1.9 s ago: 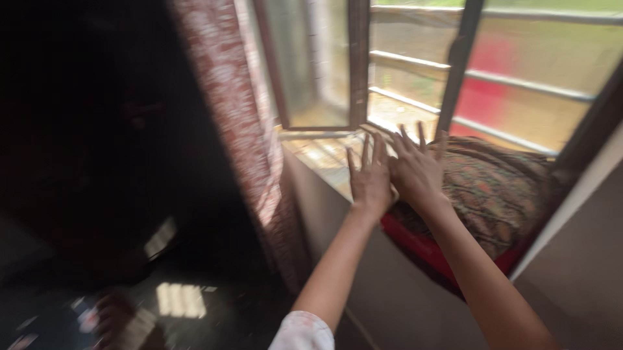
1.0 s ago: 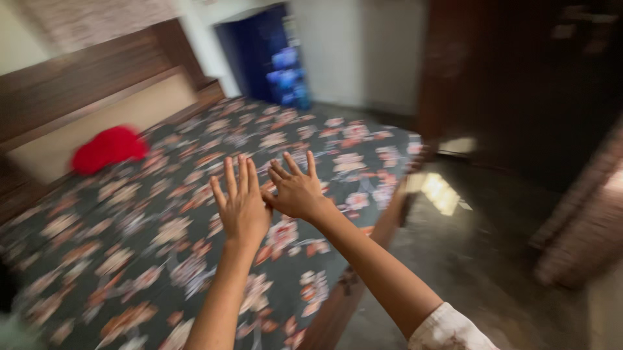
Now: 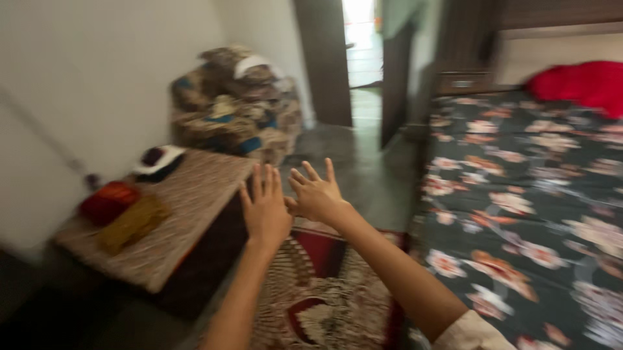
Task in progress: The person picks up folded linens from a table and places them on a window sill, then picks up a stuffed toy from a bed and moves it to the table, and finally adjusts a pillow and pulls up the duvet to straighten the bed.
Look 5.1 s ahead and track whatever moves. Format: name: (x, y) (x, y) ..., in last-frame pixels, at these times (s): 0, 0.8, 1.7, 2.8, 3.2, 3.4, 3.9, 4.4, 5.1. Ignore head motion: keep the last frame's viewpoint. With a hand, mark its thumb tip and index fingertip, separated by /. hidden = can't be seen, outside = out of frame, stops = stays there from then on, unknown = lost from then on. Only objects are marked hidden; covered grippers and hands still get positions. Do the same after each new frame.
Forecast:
yellow floral folded cloth: (133, 224) (133, 224) (133, 224) (153, 230) (158, 228) (158, 220) (156, 170) (204, 133) (350, 208)
left hand: (290, 205)/(273, 169) (187, 172)/(169, 149) (140, 177)/(125, 168) (141, 240)/(113, 259) (136, 237)/(124, 245) (137, 230)/(127, 235) (138, 181)/(128, 183) (191, 133)/(190, 127) (310, 171)/(319, 159)
right hand: (285, 201)/(290, 177) (184, 171)/(176, 156) (142, 166)/(135, 162) (168, 215)/(186, 208) (179, 214)/(185, 213) (173, 205)/(177, 205) (183, 162)/(187, 159) (236, 130)/(246, 129) (370, 212)/(386, 217)

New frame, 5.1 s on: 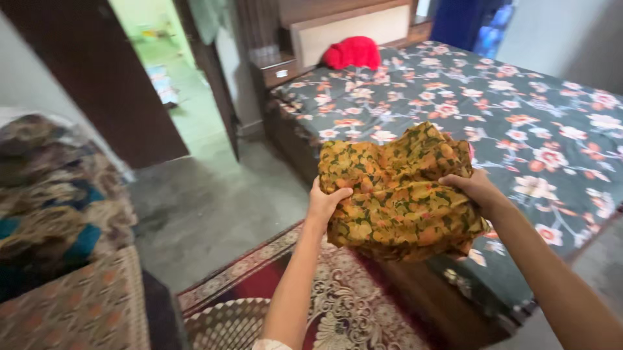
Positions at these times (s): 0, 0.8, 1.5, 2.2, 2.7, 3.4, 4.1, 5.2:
yellow floral folded cloth: (401, 197) (592, 176) outside outside outside outside hidden hidden
left hand: (348, 189)/(333, 176) (531, 147)/(519, 134) outside outside outside outside unknown
right hand: (444, 180)/(445, 179) outside outside outside outside outside unknown

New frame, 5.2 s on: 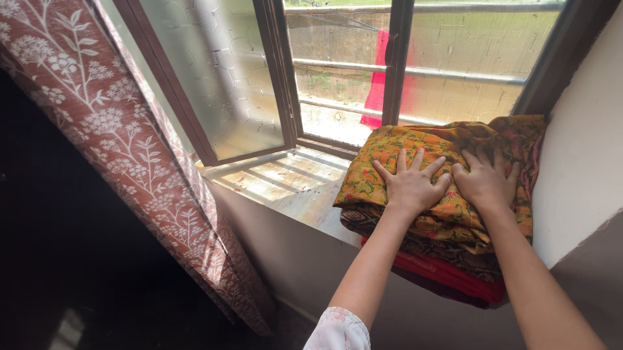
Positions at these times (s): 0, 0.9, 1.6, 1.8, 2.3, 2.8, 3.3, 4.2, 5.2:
yellow floral folded cloth: (446, 175) (397, 198) hidden hidden hidden hidden hidden hidden hidden
left hand: (448, 178)/(443, 157) (262, 229)/(242, 191) unknown
right hand: (458, 167)/(468, 148) (264, 229)/(265, 188) unknown

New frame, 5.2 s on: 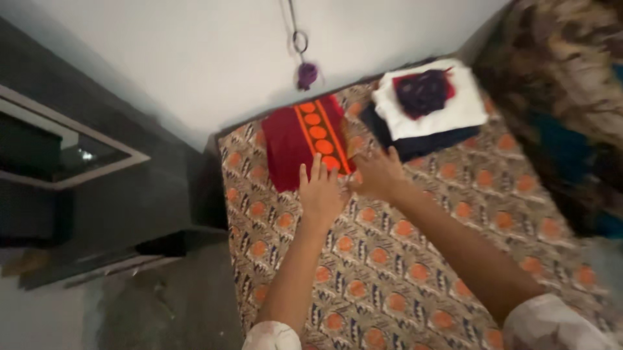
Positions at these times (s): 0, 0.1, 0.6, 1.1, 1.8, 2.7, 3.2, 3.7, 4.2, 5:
maroon folded towel with orange circles: (307, 139) (307, 139) (308, 151) (307, 158) (351, 145) outside hidden hidden hidden hidden
left hand: (349, 192)/(333, 168) (332, 189)/(317, 164) (287, 165)/(268, 169) (286, 174)/(282, 175) (309, 156)/(285, 132) outside unknown
right hand: (348, 188)/(357, 157) (348, 187)/(354, 158) (335, 154)/(350, 142) (336, 157)/(351, 160) (394, 143)/(402, 138) unknown

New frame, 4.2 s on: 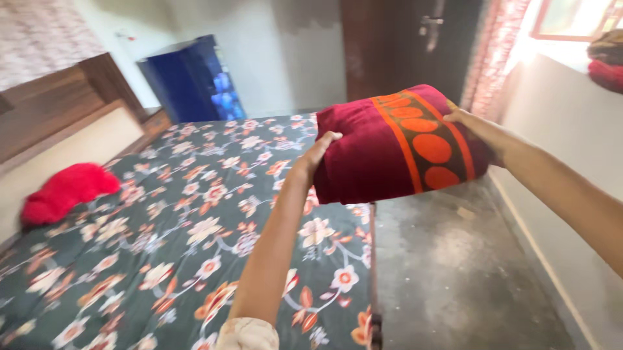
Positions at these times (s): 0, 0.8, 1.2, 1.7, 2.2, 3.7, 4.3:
maroon folded towel with orange circles: (399, 146) (496, 68) (517, 33) (553, 5) outside outside hidden
left hand: (339, 140)/(347, 150) (448, 66)/(451, 79) (471, 36)/(477, 49) (516, 16)/(519, 23) (584, 2)/outside (544, 44)/(552, 19) (398, 71)/(386, 51)
right hand: (439, 121)/(429, 101) (533, 60)/(523, 69) (571, 26)/(564, 41) (609, 3)/(605, 17) outside (547, 44)/(563, 25) (395, 72)/(394, 52)

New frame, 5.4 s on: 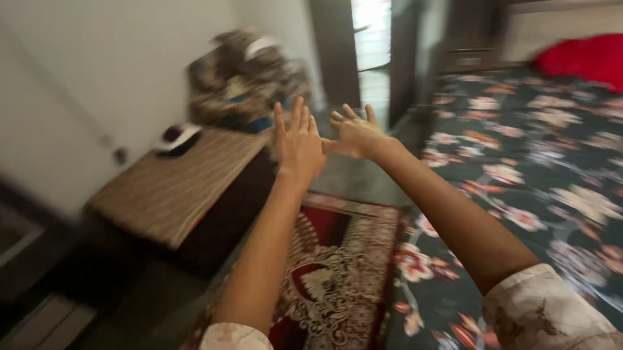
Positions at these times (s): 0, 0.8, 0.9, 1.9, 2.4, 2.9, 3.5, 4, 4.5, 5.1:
stack of folded white, navy and red clothes: (178, 139) (178, 139) (178, 139) (178, 139) (178, 139) (188, 128) (200, 137) (203, 147) (212, 162) (214, 162)
left hand: (321, 143)/(307, 114) (224, 118)/(215, 106) (220, 116)/(210, 103) (182, 102)/(171, 93) (186, 138)/(179, 129) (188, 140)/(184, 130) (196, 144)/(194, 138) (195, 135)/(195, 137) (185, 146)/(184, 156) (189, 153)/(194, 163)
right hand: (320, 145)/(332, 120) (226, 123)/(229, 109) (220, 117)/(224, 105) (179, 102)/(178, 91) (196, 128)/(188, 121) (198, 130)/(184, 125) (207, 137)/(198, 135) (214, 138)/(206, 129) (222, 145)/(225, 151) (211, 141)/(220, 144)

